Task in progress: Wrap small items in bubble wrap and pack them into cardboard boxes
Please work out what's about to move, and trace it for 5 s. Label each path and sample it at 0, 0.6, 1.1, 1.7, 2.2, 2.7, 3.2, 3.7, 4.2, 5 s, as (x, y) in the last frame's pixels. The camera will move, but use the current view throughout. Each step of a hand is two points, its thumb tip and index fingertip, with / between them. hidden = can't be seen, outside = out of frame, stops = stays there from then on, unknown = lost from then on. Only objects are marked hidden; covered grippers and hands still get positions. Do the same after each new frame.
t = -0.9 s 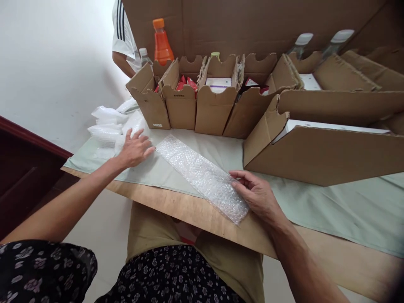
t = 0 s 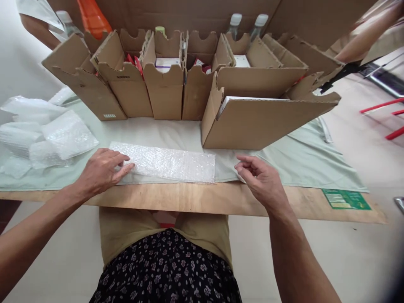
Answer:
long bubble wrap strip: (163, 163) (160, 175) (157, 176) (159, 175) (184, 174) (179, 178) (176, 177) (178, 181) (174, 186) (179, 182)
left hand: (133, 163)/(131, 162) (152, 188)/(154, 170) (151, 191)/(151, 173) (156, 184)/(154, 170) (138, 158)/(134, 156) (171, 185)/(177, 163) (166, 189)/(162, 165) (144, 207)/(144, 180) (128, 205)/(137, 188) (128, 176)/(119, 173)
right hand: (237, 166)/(233, 157) (214, 195)/(209, 189) (203, 187)/(198, 189) (204, 174)/(204, 182) (240, 146)/(238, 149) (185, 187)/(185, 165) (215, 189)/(221, 171) (220, 214)/(229, 183) (234, 214)/(227, 206) (231, 183)/(238, 176)

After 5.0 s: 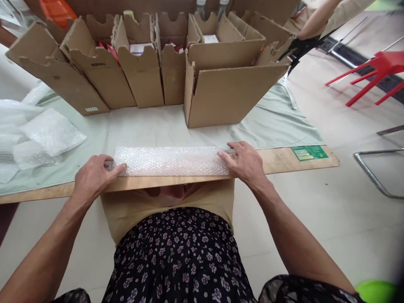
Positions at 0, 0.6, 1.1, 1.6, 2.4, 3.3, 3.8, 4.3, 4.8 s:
long bubble wrap strip: (172, 161) (167, 151) (164, 147) (160, 141) (163, 139) (164, 139) (163, 139) (162, 144) (157, 151)
left hand: (123, 163)/(113, 162) (138, 101)/(137, 102) (156, 172)/(161, 154) (153, 165)/(155, 153) (156, 160)/(158, 158) (157, 163)/(157, 154) (155, 153)/(154, 145) (154, 150)/(151, 143) (151, 151)/(151, 144)
right hand: (217, 153)/(223, 148) (187, 188)/(195, 164) (183, 171)/(177, 169) (174, 159)/(179, 144) (172, 158)/(168, 152) (172, 160)/(167, 157) (173, 157)/(166, 152) (171, 159)/(165, 147) (163, 153)/(159, 153)

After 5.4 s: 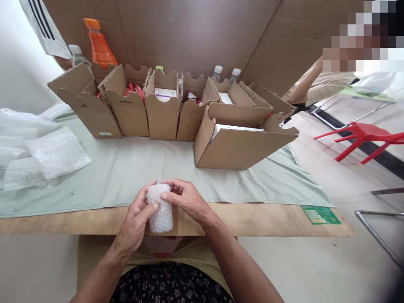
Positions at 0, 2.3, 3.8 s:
long bubble wrap strip: (160, 208) hidden (205, 137)
cardboard box with white carton: (239, 139) (239, 139) (241, 153)
left hand: (159, 199)/(155, 182) (159, 207)/(165, 202) (208, 184)/(194, 154)

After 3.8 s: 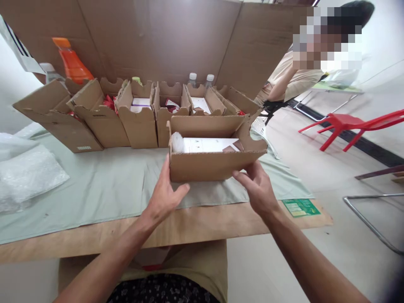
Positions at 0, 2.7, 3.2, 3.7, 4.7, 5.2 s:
cardboard box with white carton: (211, 155) hidden (301, 200) (281, 146) (264, 123) (270, 116)
cardboard box with red snack bag: (240, 105) (240, 105) (240, 105) (240, 105) (240, 105) (236, 115)
left hand: (183, 189)/(169, 160) (191, 241)/(181, 195) (263, 258)/(253, 196) (254, 178)/(256, 156) (234, 223)/(234, 204) (232, 218)/(233, 203)

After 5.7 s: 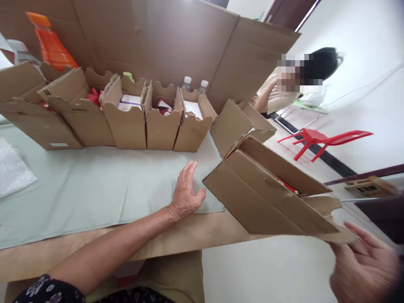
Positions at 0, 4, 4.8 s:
wide bubble wrap sheet: (13, 170) (126, 203) (132, 209)

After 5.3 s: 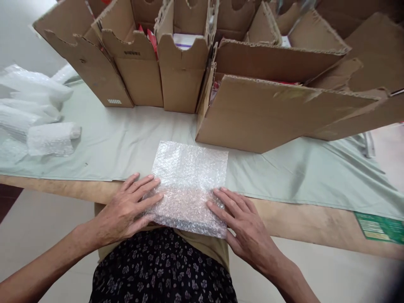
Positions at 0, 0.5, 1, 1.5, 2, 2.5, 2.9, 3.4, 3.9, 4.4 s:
wide bubble wrap sheet: (189, 187) (195, 185) (189, 182) (194, 190) (187, 188) (187, 177) (190, 178) (193, 188) (199, 179) (216, 210)
left hand: (149, 208)/(164, 196) (160, 196)/(160, 195) (158, 185)/(153, 172) (158, 183)/(158, 182) (182, 180)/(190, 170) (171, 204)/(182, 195) (181, 193)/(185, 176) (175, 210)/(185, 199) (174, 188)/(169, 166) (209, 218)/(216, 188)
right hand: (227, 220)/(206, 204) (235, 204)/(228, 200) (223, 186)/(229, 170) (222, 185)/(223, 181) (198, 218)/(190, 203) (211, 225)/(211, 198) (205, 204)/(206, 188) (195, 205)/(187, 195) (203, 192)/(200, 179) (220, 229)/(217, 186)

